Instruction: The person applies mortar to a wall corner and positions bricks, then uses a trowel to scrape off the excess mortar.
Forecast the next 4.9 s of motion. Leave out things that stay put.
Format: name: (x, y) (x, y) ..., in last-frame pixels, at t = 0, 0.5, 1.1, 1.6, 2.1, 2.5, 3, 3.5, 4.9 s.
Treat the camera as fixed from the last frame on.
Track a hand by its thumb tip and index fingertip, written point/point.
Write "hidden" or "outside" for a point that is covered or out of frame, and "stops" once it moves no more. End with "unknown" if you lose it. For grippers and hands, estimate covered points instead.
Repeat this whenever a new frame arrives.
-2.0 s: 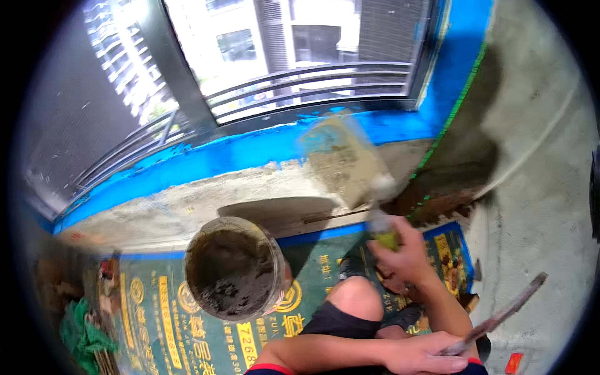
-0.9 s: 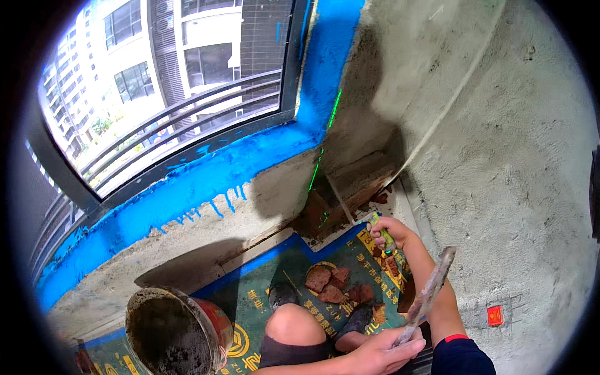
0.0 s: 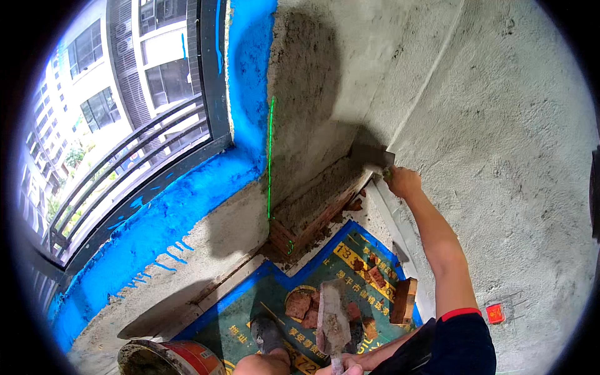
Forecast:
green-handled trowel: (374, 159) (379, 160) (345, 218) (328, 220) (324, 230) (330, 237) (165, 352) hidden outside
steel brick cleaver: (334, 323) (336, 326) (343, 328) (357, 331) (351, 332) (364, 326) outside outside (468, 273)
whole red brick: (404, 301) (404, 301) (404, 301) (404, 301) (404, 301) (404, 301) (404, 301) (404, 301) (393, 308)
left hand: (358, 367)/outside (359, 369)/outside (365, 372)/outside outside outside (377, 373)/outside outside outside (394, 308)/(386, 303)
right hand: (386, 180)/(394, 174) (394, 183)/(396, 177) (361, 238)/(354, 219) (362, 252)/(358, 234) (341, 268)/(347, 266) (326, 270)/(330, 269) outside/(190, 353) outside (455, 327)/(456, 339)

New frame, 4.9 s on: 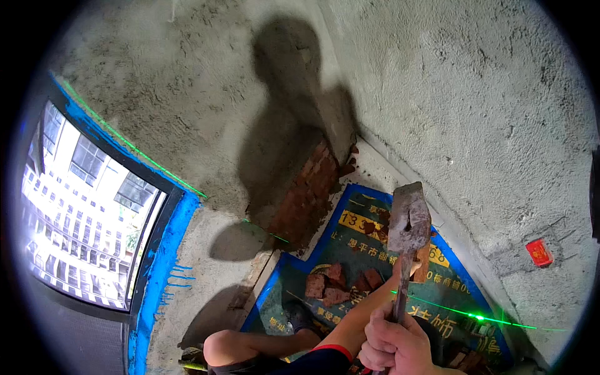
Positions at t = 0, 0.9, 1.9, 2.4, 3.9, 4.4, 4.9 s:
steel brick cleaver: (409, 230) (441, 246) (399, 242) (378, 247) (246, 161) (256, 190) (271, 220)
whole red brick: (420, 263) (299, 269) (276, 185) (275, 186) (269, 188) (271, 190) (265, 197)
left hand: (426, 262)/(419, 258) (272, 266)/(299, 248) (279, 205)/(269, 175) (279, 204)/(268, 180) (270, 212)/(262, 199) (270, 211)/(263, 199) (304, 309)/(303, 302)
right hand: (382, 319)/(390, 335) (410, 310)/(416, 320) (378, 321)/(386, 323) (369, 319)/(372, 326) (286, 211)/(285, 194) (287, 210)/(289, 203) (311, 249)/(320, 245)

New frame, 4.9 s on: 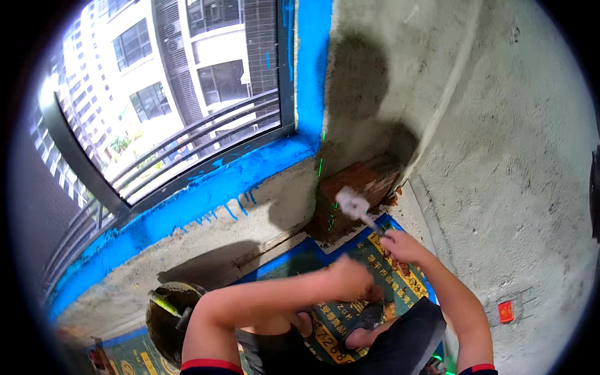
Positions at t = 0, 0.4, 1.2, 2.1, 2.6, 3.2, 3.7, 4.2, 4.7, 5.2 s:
steel brick cleaver: (354, 204) (331, 219) (357, 169) (358, 212) (343, 222) (381, 200) (405, 234) (399, 238) outside outside
left hand: (356, 287)/(355, 281) (377, 338)/(385, 325) (385, 335)/(415, 316) (363, 346)/(359, 340) (355, 345)/(349, 341) (360, 349)/(352, 346) (365, 341)/(360, 341) (355, 308)/(364, 304) (346, 302)/(347, 293) (348, 306)/(353, 285)
right hand: (379, 241)/(381, 243) (351, 238)/(359, 246) (373, 204)/(370, 214) (353, 226)/(354, 235) (323, 237)/(318, 248) (366, 223)/(354, 234) (382, 258)/(384, 258) (387, 270)/(387, 269) outside outside

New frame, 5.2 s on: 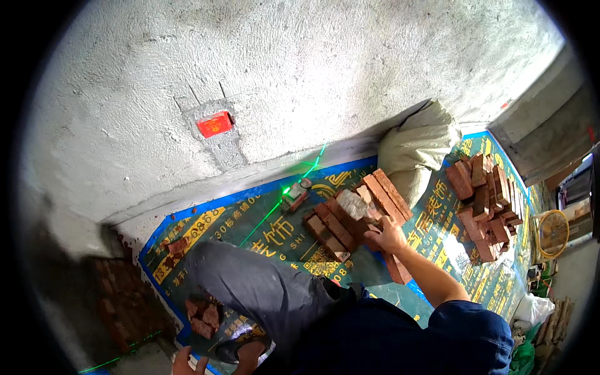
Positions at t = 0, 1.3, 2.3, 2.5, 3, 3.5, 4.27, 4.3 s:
steel brick cleaver: (354, 206) (367, 204) (378, 215) (376, 209) (373, 201) (344, 176) (199, 303) (174, 303)
red brick with dark patches: (361, 199) (361, 199) (356, 212) (354, 211) (353, 215) (308, 225) (206, 348) (210, 348)
left hand: (203, 360)/(186, 349) (199, 363)/(185, 352) (206, 366)/(193, 355) (209, 368)/(196, 357) (211, 372)/(193, 358) (199, 366)/(185, 351) (189, 350)/(193, 329) (191, 349)/(195, 327)
right hand: (366, 233)/(380, 222) (376, 228)/(383, 229) (377, 239)/(392, 232) (373, 238)/(389, 232) (374, 231)/(386, 224) (360, 217)/(367, 224) (220, 305)/(225, 307) (213, 305)/(218, 307)

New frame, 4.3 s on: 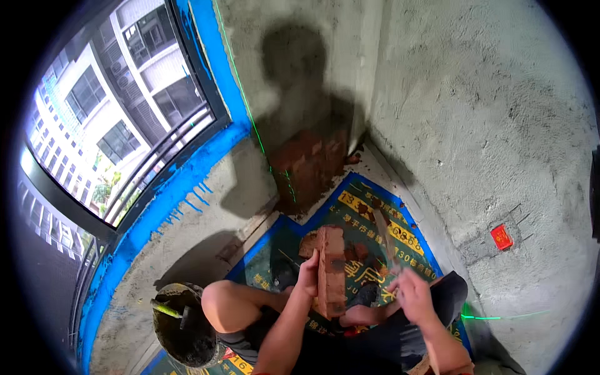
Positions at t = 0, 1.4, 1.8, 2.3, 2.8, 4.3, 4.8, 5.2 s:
steel brick cleaver: (384, 239) (349, 244) (338, 246) (345, 261) (380, 224) (393, 186) (396, 189) (386, 172)
red brick with dark patches: (331, 271) (327, 282) (330, 283) (330, 292) (323, 268) (325, 126) (325, 124) (321, 127)
left hand: (315, 247)/(337, 251) (318, 261)/(330, 267) (323, 262)/(334, 269) (324, 263)/(337, 270) (306, 240)/(330, 237) (332, 132)/(324, 112) (331, 128)/(324, 117) (322, 135)/(317, 123)
right hand: (398, 279)/(390, 281) (374, 260)/(385, 263) (374, 257)/(384, 260) (371, 269)/(381, 271) (388, 252)/(392, 268) (388, 217)/(398, 227) (390, 222)/(398, 233) (392, 205)/(382, 207)

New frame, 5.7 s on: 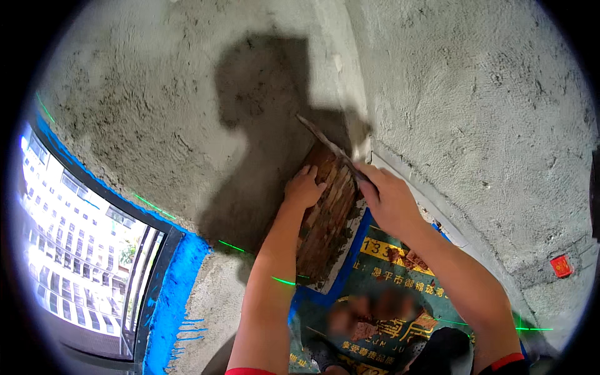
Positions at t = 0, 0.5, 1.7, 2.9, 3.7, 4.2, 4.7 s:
steel brick cleaver: (326, 142) (332, 145) (349, 189) (377, 192) (365, 206) (369, 212) (354, 235)
right hand: (367, 187)/(362, 168) (358, 166)/(356, 161) (351, 215)/(345, 232) (389, 226)/(388, 236) (377, 233)/(378, 242) (381, 232)/(381, 241) (368, 254)/(369, 265)

